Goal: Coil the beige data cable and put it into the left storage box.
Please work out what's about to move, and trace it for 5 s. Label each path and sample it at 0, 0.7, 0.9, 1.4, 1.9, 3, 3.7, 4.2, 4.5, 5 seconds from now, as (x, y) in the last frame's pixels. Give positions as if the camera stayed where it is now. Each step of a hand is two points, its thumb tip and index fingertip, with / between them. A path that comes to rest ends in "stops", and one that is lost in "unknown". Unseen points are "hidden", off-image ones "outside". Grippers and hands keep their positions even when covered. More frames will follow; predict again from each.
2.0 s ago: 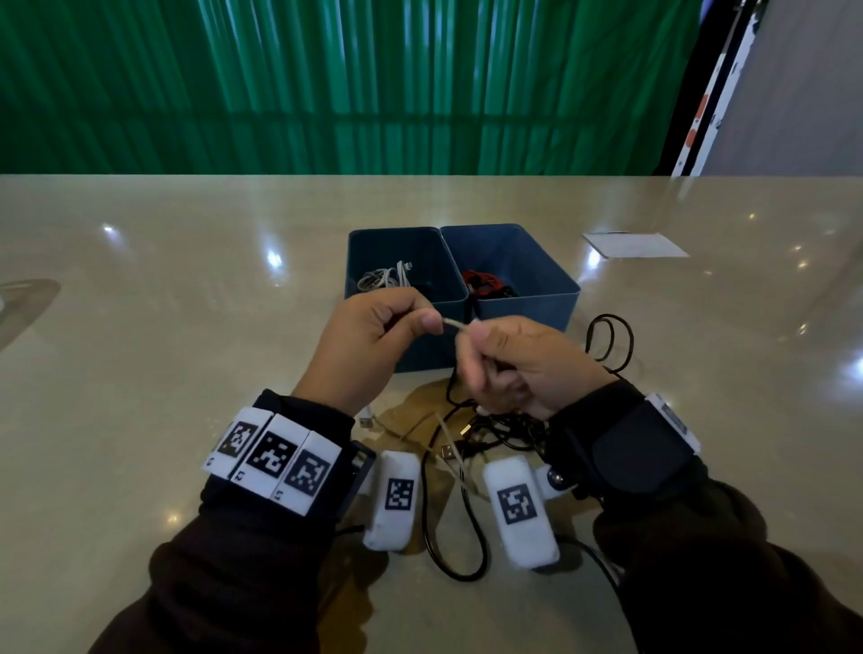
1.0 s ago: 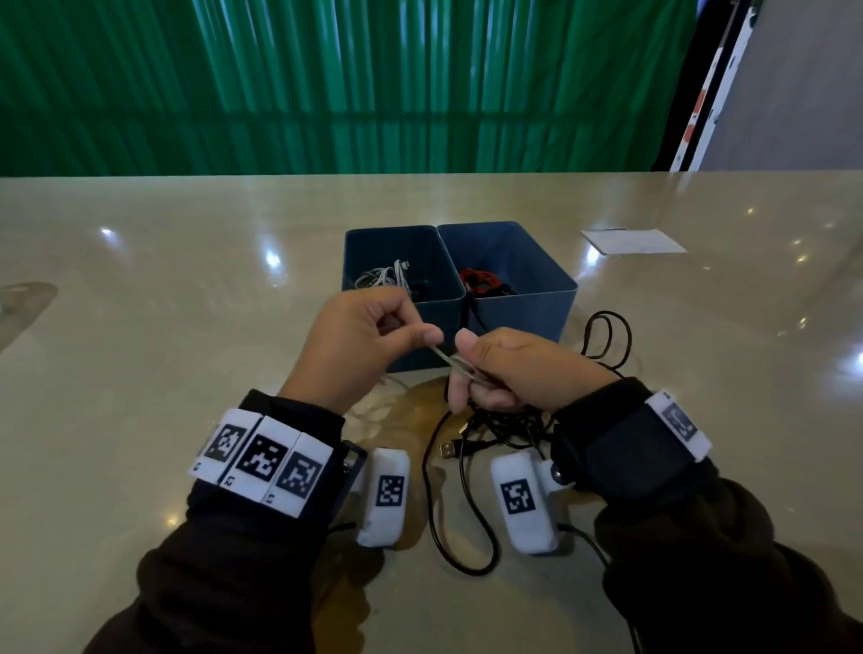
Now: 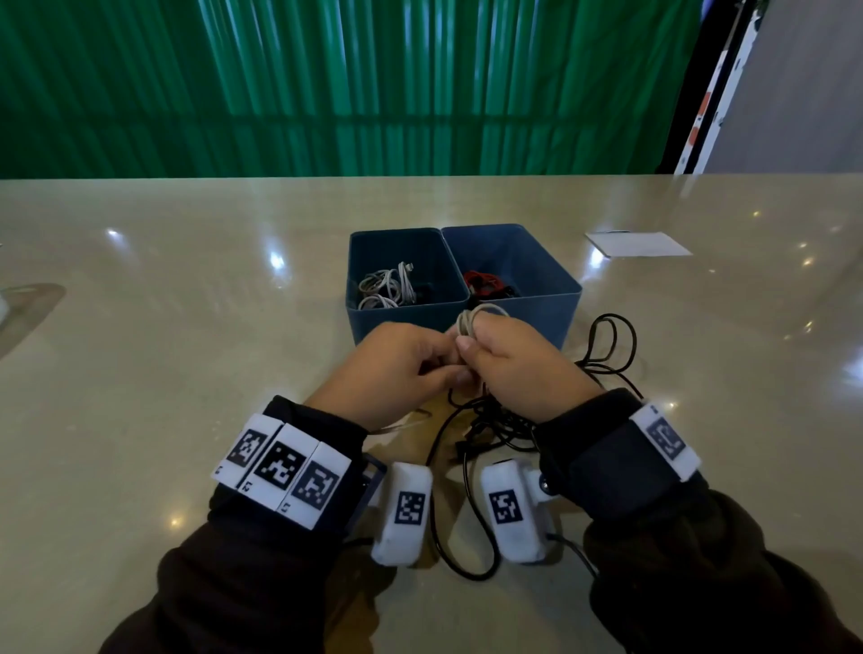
beige data cable: (471, 320) (499, 293) (493, 267) (471, 308) (482, 289) (501, 313) (478, 385) (475, 369) (479, 385) (471, 363)
left hand: (468, 373)/(460, 387) (440, 371)/(431, 392) (419, 324)/(421, 380) (445, 307)/(467, 292) (443, 332)/(450, 363) (465, 365)/(484, 379) (477, 372)/(450, 386) (466, 327)/(431, 344) (451, 319)/(434, 339) (456, 338)/(486, 349)
right hand: (456, 337)/(448, 359) (559, 264)/(538, 262) (569, 258)/(550, 261) (461, 311)/(452, 341) (534, 258)/(517, 271) (527, 270)/(497, 278) (455, 322)/(445, 403) (471, 298)/(466, 352) (464, 304)/(474, 369) (474, 291)/(479, 351)

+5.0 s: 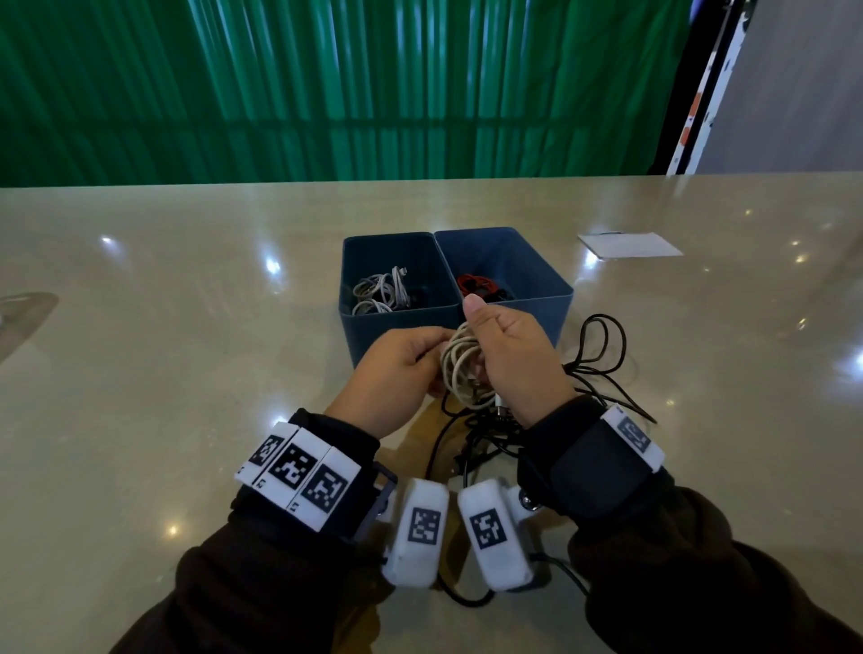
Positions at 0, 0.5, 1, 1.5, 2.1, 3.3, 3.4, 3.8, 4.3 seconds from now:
beige data cable: (464, 365) (452, 344) (444, 329) (429, 322) (433, 324) (424, 343) (427, 346) (429, 341) (426, 334)
left hand: (449, 340)/(479, 351) (459, 340)/(472, 342) (432, 323)/(442, 320) (423, 324)/(416, 284) (404, 290)/(430, 280) (390, 286)/(420, 309) stops
right hand: (466, 294)/(472, 353) (452, 307)/(461, 310) (448, 328)/(449, 328) (443, 328)/(428, 335) (442, 331)/(436, 334) (457, 340)/(442, 344) (456, 340)/(439, 344) (442, 353)/(420, 328) (430, 341)/(430, 361)

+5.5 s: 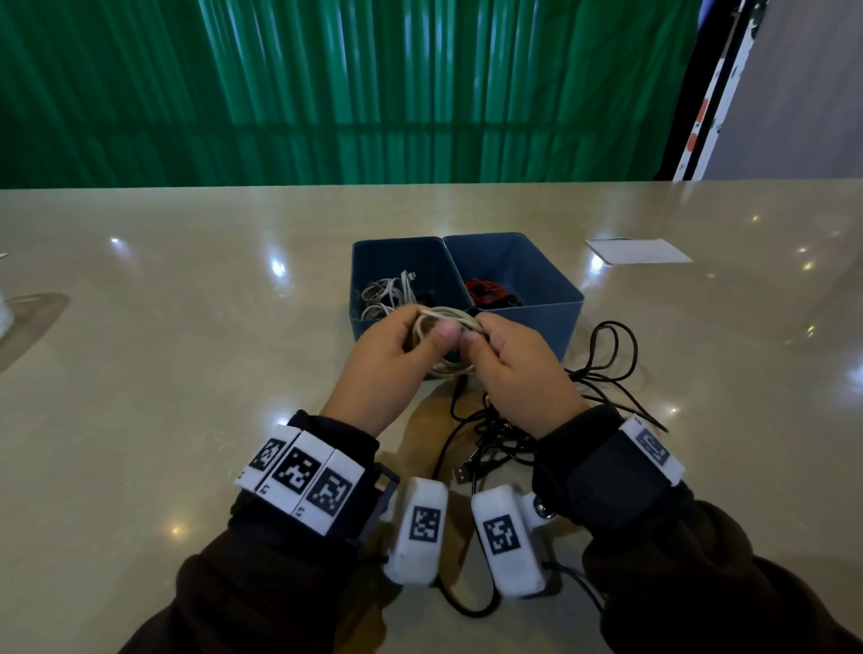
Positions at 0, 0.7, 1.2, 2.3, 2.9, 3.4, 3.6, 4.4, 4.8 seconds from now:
beige data cable: (445, 334) (453, 337) (437, 345) (459, 345) (458, 341) (441, 319) (443, 318) (461, 349) (467, 341)
left hand: (453, 314)/(456, 326) (478, 344)/(467, 357) (435, 342)/(431, 316) (440, 325)/(451, 334) (425, 305)/(437, 323) (423, 314)/(429, 319) (433, 326)/(424, 327) (438, 326)/(452, 324) (430, 324)/(452, 323)
right hand: (461, 331)/(467, 356) (466, 336)/(465, 350) (466, 323)/(456, 353) (484, 305)/(476, 344) (487, 305)/(476, 338) (501, 297)/(498, 269) (480, 308)/(467, 293) (474, 322)/(455, 316) (485, 315)/(468, 307)

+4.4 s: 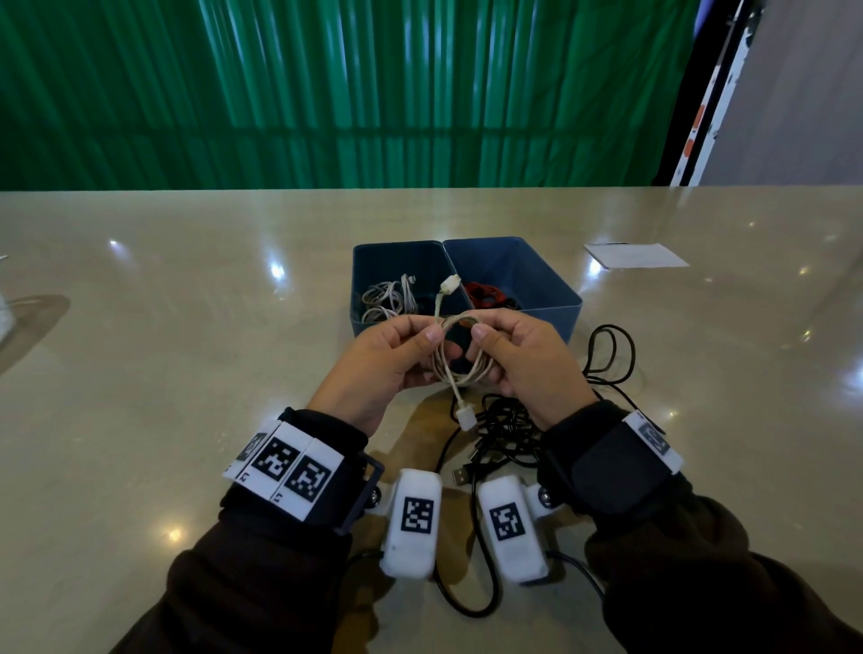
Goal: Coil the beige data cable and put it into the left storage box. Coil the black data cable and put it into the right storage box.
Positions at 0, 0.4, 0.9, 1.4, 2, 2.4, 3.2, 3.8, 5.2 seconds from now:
beige data cable: (461, 351) (467, 343) (472, 349) (479, 290) (410, 300) (387, 294) (388, 304) (389, 313) (389, 313)
black data cable: (608, 357) (608, 357) (608, 357) (608, 357) (608, 357) (608, 357) (608, 357) (538, 398) (553, 344)
left hand: (438, 328)/(452, 326) (430, 326)/(452, 326) (419, 324)/(435, 319) (365, 306)/(376, 294) (368, 310)/(374, 298) (368, 313)/(375, 303) (420, 324)/(439, 322) (485, 432)/(501, 428) (454, 330)/(455, 367)
right hand: (474, 325)/(455, 319) (485, 318)/(468, 310) (487, 321)/(488, 317) (494, 266)/(502, 260) (414, 288)/(400, 280) (397, 322)/(405, 323) (527, 317)/(519, 321) (523, 386)/(531, 393) (542, 292)/(505, 326)

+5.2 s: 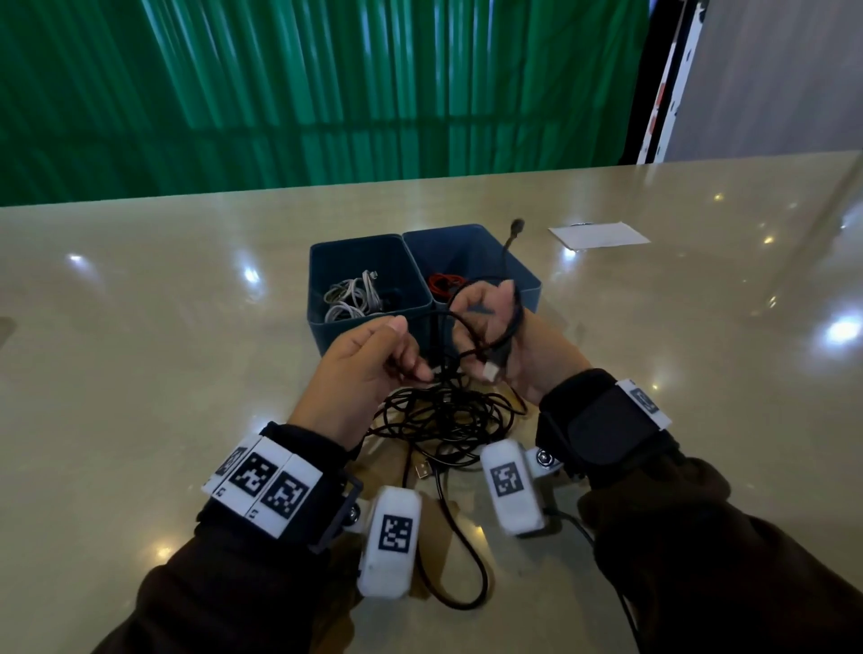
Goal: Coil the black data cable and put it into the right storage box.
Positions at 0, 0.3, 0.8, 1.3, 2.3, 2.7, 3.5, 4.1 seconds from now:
black data cable: (492, 330) (521, 321) (523, 329) (461, 341) (440, 314) (436, 301) (442, 332) (458, 340)
left hand: (403, 323)/(403, 361) (347, 298)/(354, 323) (370, 319)/(386, 335) (475, 410)/(479, 378) (460, 363)/(439, 320) (404, 316)/(420, 361) (426, 372)/(450, 384) (409, 341)/(435, 340)
right hand: (484, 278)/(455, 316) (586, 261)/(558, 275) (519, 319)/(498, 314) (485, 324)/(487, 340) (466, 296)/(456, 298) (516, 268)/(503, 290) (433, 340)/(402, 339) (450, 310)/(407, 337)

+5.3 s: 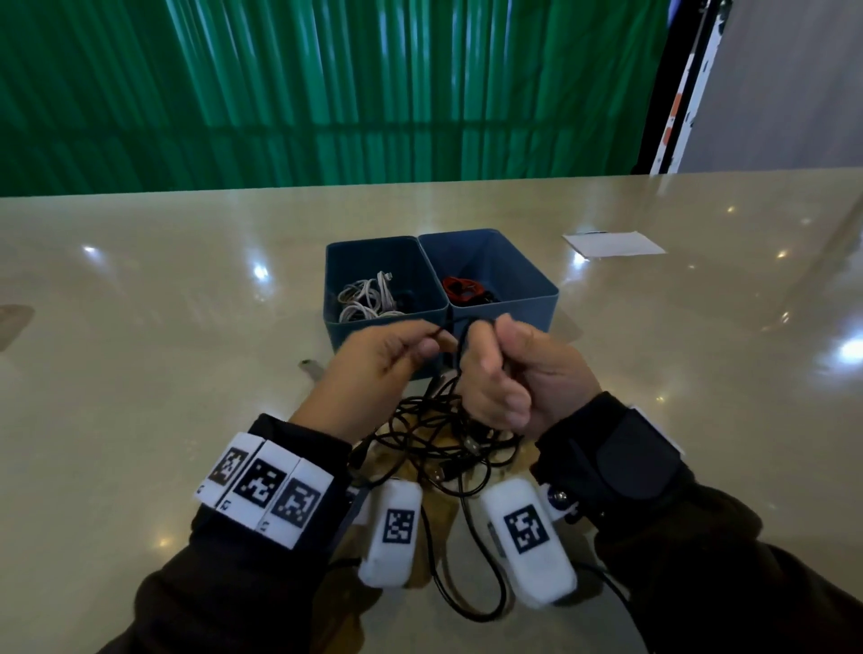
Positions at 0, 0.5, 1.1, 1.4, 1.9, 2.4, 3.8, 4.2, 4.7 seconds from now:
black data cable: (462, 336) (482, 319) (485, 309) (488, 312) (481, 378) (519, 309) (530, 311) (492, 303) (512, 307)
left hand: (444, 340)/(461, 351) (472, 377)/(461, 385) (457, 367)/(471, 387) (465, 385)/(463, 404) (437, 327)/(433, 346) (465, 390)/(476, 405) (433, 375)/(427, 409) (433, 329)/(444, 346) (444, 352)/(467, 366)
right hand: (476, 315)/(461, 362) (463, 328)/(444, 349) (500, 296)/(485, 326) (470, 315)/(444, 334) (450, 341)/(454, 411) (540, 265)/(501, 260) (526, 271)/(517, 312) (482, 301)/(475, 347) (521, 274)/(505, 305)

